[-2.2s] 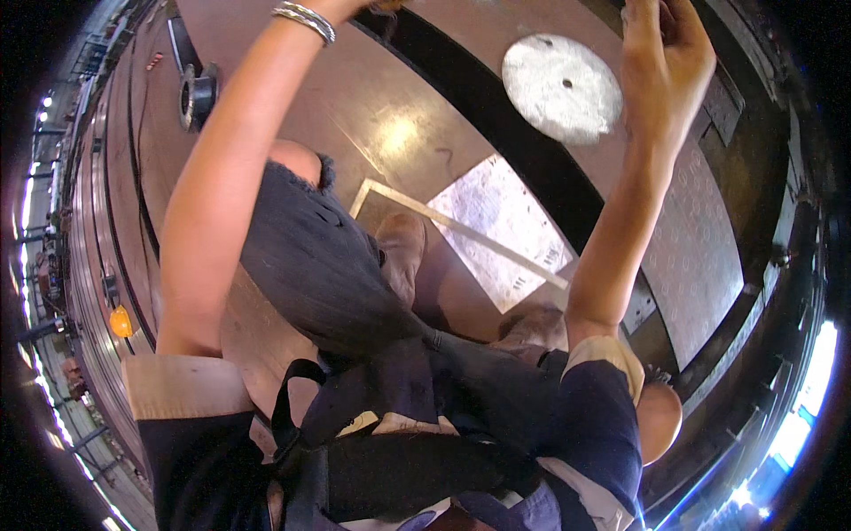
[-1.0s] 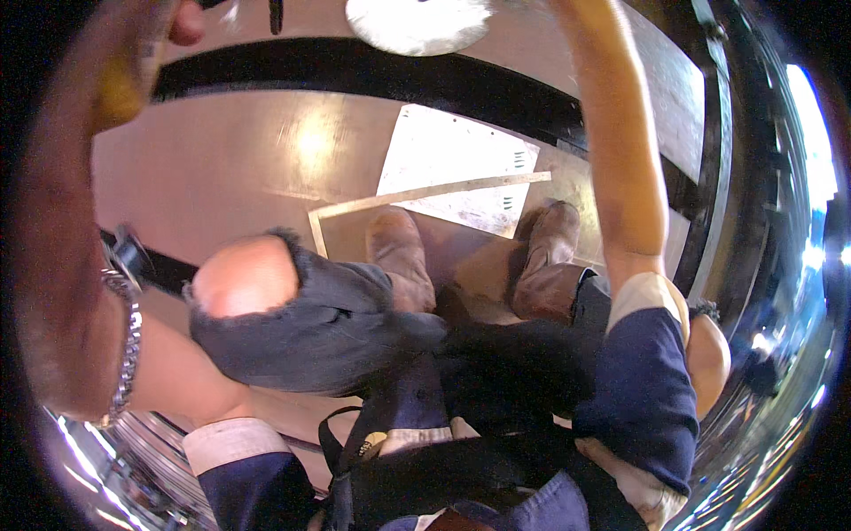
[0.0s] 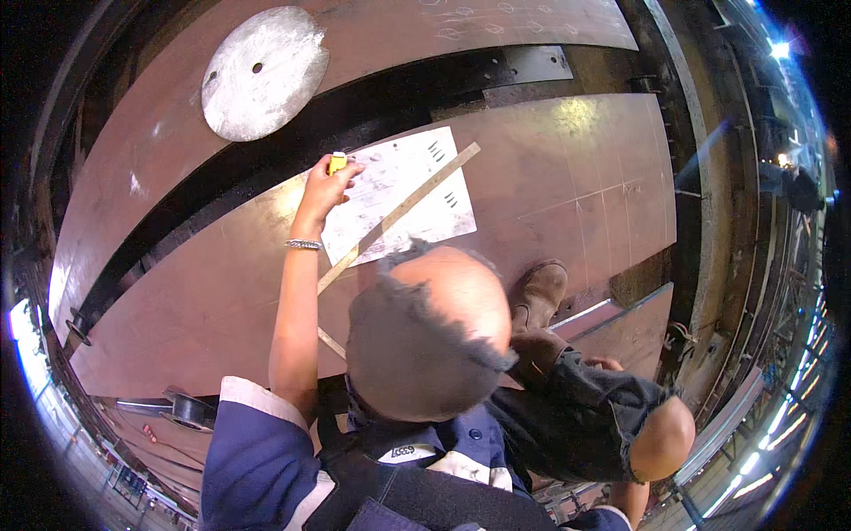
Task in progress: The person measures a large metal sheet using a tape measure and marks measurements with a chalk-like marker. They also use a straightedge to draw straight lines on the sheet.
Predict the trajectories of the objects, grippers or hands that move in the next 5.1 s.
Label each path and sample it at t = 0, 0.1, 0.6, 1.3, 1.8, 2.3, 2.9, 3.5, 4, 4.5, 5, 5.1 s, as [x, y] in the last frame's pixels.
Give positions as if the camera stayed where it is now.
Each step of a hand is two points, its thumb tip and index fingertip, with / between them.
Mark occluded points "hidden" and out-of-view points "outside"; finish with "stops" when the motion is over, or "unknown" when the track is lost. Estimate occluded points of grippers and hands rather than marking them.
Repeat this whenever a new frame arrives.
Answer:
yellow tape measure: [338, 165] [322, 159] [410, 223] [519, 294] [562, 250] [488, 235] [461, 226] stops
L-shaped metal square: [379, 230] [379, 230] [379, 230] [379, 230] [379, 230] [372, 234] [378, 225] [359, 152] [340, 184] [335, 201] stops
left hand: [361, 164]/[352, 165] [348, 158]/[340, 159] [438, 240]/[421, 222] [511, 344]/[525, 269] [495, 284]/[518, 235] [371, 236]/[362, 223] [372, 244]/[358, 227] [359, 166]/[358, 133] [346, 188]/[342, 182] [335, 201]/[322, 174] [338, 205]/[327, 166] [335, 205]/[322, 165]
right hand: [570, 372]/[569, 375] [576, 356]/[575, 357] [600, 282]/[610, 279] [506, 320]/[520, 279] [590, 222]/[553, 233] [471, 208]/[470, 217] [456, 208]/[467, 205] [450, 211]/[467, 189] stops

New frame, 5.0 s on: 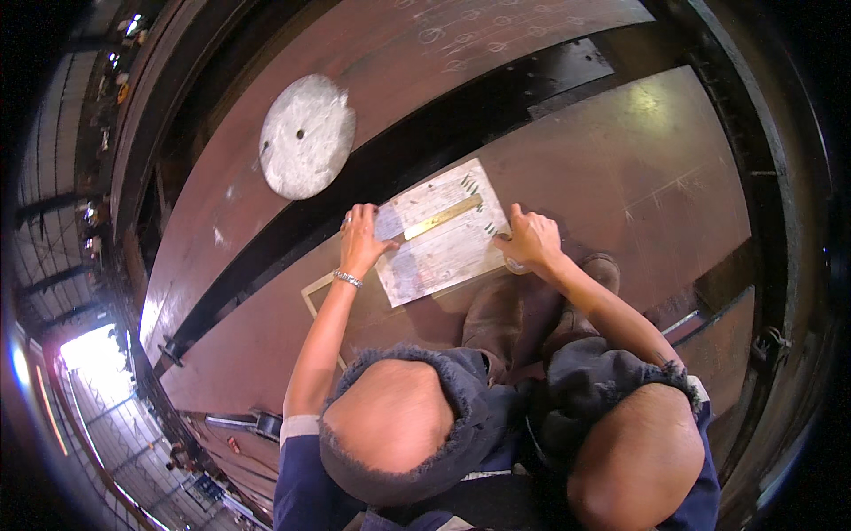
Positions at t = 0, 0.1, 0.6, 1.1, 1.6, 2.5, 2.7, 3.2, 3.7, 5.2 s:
yellow tape measure: [517, 260] [514, 260] [515, 257] [545, 213] [589, 206] [640, 209] [643, 219] [646, 247] [622, 217] [520, 99]
smudged white paper drawing: [437, 231] [434, 231] [438, 233] [446, 257] [442, 203] [457, 67] [461, 71] [475, 54] [472, 43] [472, 43]
L-shaped metal square: [396, 239] [395, 239] [396, 237] [394, 260] [390, 201] [392, 75] [403, 84] [424, 63] [467, 40] [467, 40]
left hand: [394, 245]/[377, 212] [391, 246]/[373, 212] [392, 245]/[378, 225] [396, 262]/[391, 243] [391, 215]/[389, 201] [420, 65]/[413, 56] [427, 72]/[421, 58] [438, 47]/[412, 18] [636, 225]/[645, 227] [536, 112]/[543, 109]
right hand: [499, 240]/[518, 221] [496, 239]/[516, 219] [497, 240]/[516, 222] [531, 185]/[556, 180] [584, 169]/[595, 174] [644, 168]/[645, 190] [650, 179]/[651, 200] [657, 201]/[659, 221] [647, 187]/[641, 207] [661, 344]/[651, 357]

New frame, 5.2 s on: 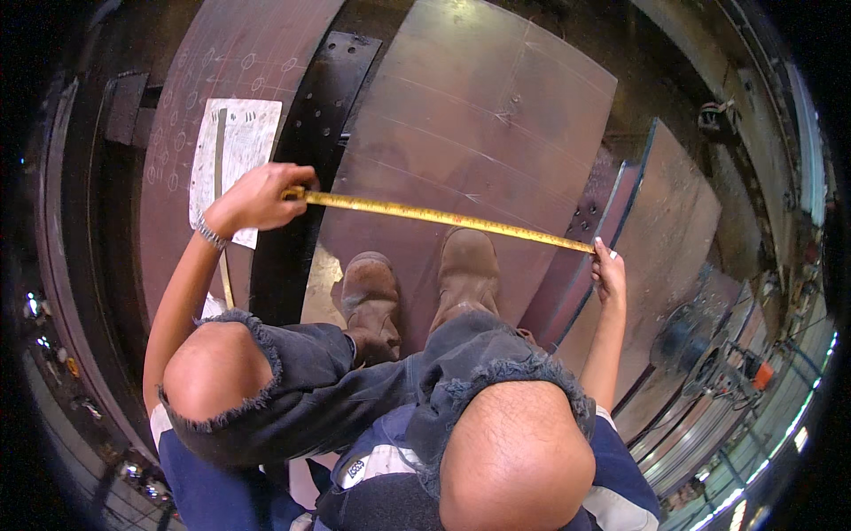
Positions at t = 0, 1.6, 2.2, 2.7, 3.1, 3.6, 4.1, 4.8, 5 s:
yellow tape measure: [289, 194] [326, 148] [320, 151] [325, 148] [323, 149] [323, 149] [327, 148] [335, 146] [335, 146]
white chalk stick: [613, 255] [580, 258] [578, 256] [580, 258] [578, 257] [583, 248] [572, 244] hidden hidden
left hand: [302, 204]/[308, 189] [340, 158]/[335, 151] [334, 159]/[331, 156] [335, 156]/[330, 154] [334, 156]/[329, 156] [336, 157]/[327, 157] [338, 156]/[331, 159] [343, 155]/[336, 151] [344, 155]/[336, 152]
right hand: [597, 239]/[596, 256] [566, 241]/[564, 252] [564, 240]/[562, 250] [562, 242]/[561, 252] [561, 241]/[561, 252] [570, 236]/[576, 242] [557, 238]/[564, 239] [551, 237]/[556, 240] [550, 237]/[556, 239]

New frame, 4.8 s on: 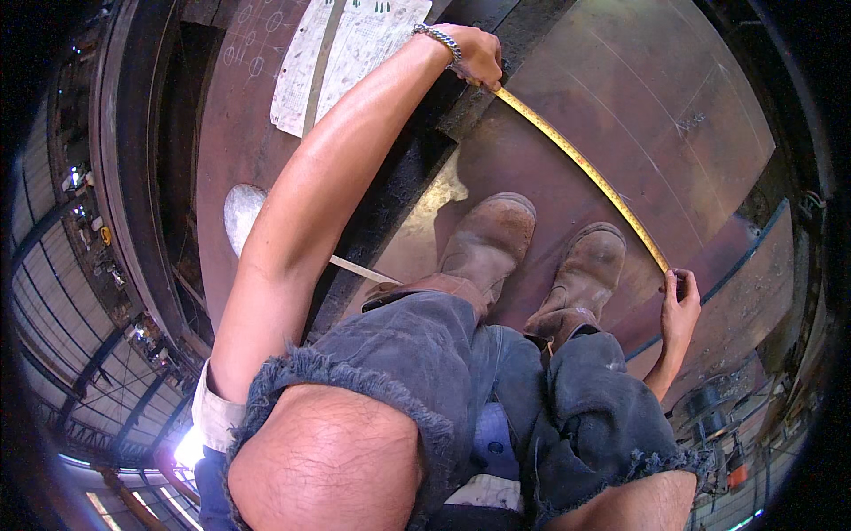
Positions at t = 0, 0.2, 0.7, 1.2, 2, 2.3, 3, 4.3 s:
white chalk stick: hidden hidden hidden hidden [677, 297] [672, 295] [674, 295] [655, 207]
right hand: [671, 271]/[672, 274] [670, 272]/[672, 274] [668, 269]/[667, 271] [663, 256]/[669, 257] [673, 285]/[686, 282] [666, 280]/[672, 282] [669, 281]/[673, 283] [662, 202]/[661, 202]

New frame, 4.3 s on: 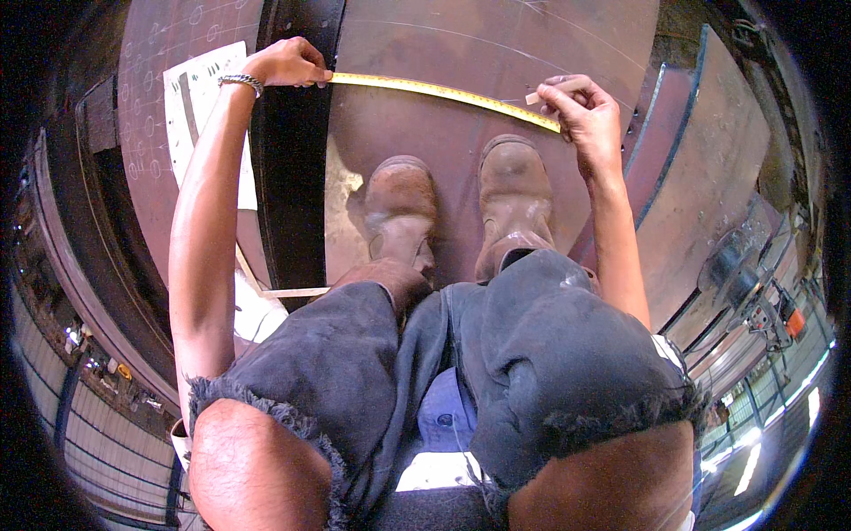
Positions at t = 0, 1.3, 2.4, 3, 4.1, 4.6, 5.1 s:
white chalk stick: [545, 94] [523, 82] [519, 82] [519, 82] [514, 79] [550, 62] [555, 75]
right hand: [548, 85]/[551, 86] [512, 81]/[514, 88] [510, 82]/[516, 90] [508, 81]/[513, 89] [503, 82]/[512, 85] [538, 53]/[541, 59] [544, 67]/[546, 74]

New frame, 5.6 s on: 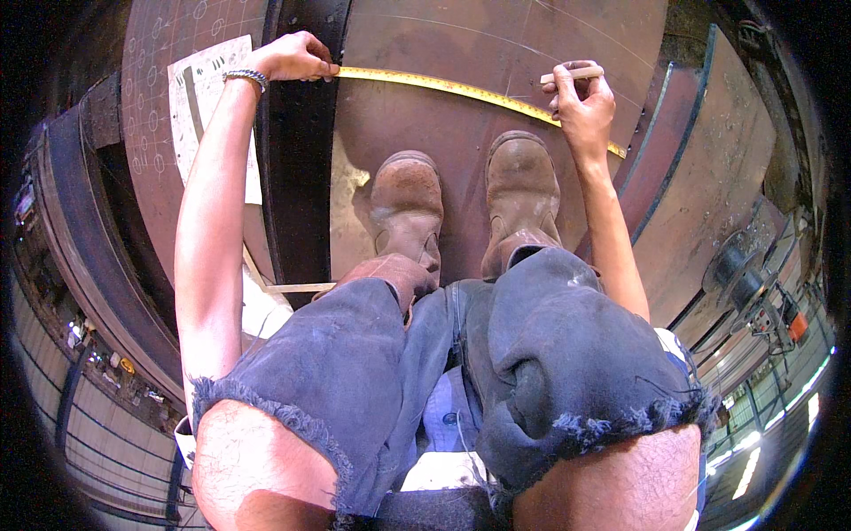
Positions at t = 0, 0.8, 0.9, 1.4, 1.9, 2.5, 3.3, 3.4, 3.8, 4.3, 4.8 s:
yellow tape measure: [319, 65] [317, 66] [318, 65] [318, 65] [316, 64] [317, 64] [313, 58] [313, 30] outside outside outside
white chalk stick: [570, 74] [592, 84] [594, 86] [647, 127] [651, 140] [662, 160] [637, 165] [657, 156] hidden hidden hidden
left hand: [340, 71]/[325, 72] [338, 69]/[320, 74] [337, 69]/[320, 74] [337, 73]/[322, 72] [333, 72]/[319, 73] [337, 71]/[323, 73] [332, 67]/[323, 69] [334, 38]/[322, 43] outside outside outside
right hand: [559, 67]/[561, 73] [577, 73]/[577, 77] [583, 77]/[583, 80] [652, 114]/[640, 117] [657, 129]/[644, 128] [670, 150]/[661, 149] [630, 148]/[625, 158] [649, 135]/[640, 143] [685, 21]/[678, 27] [664, 4]/[664, 15] [669, 3]/[669, 14]

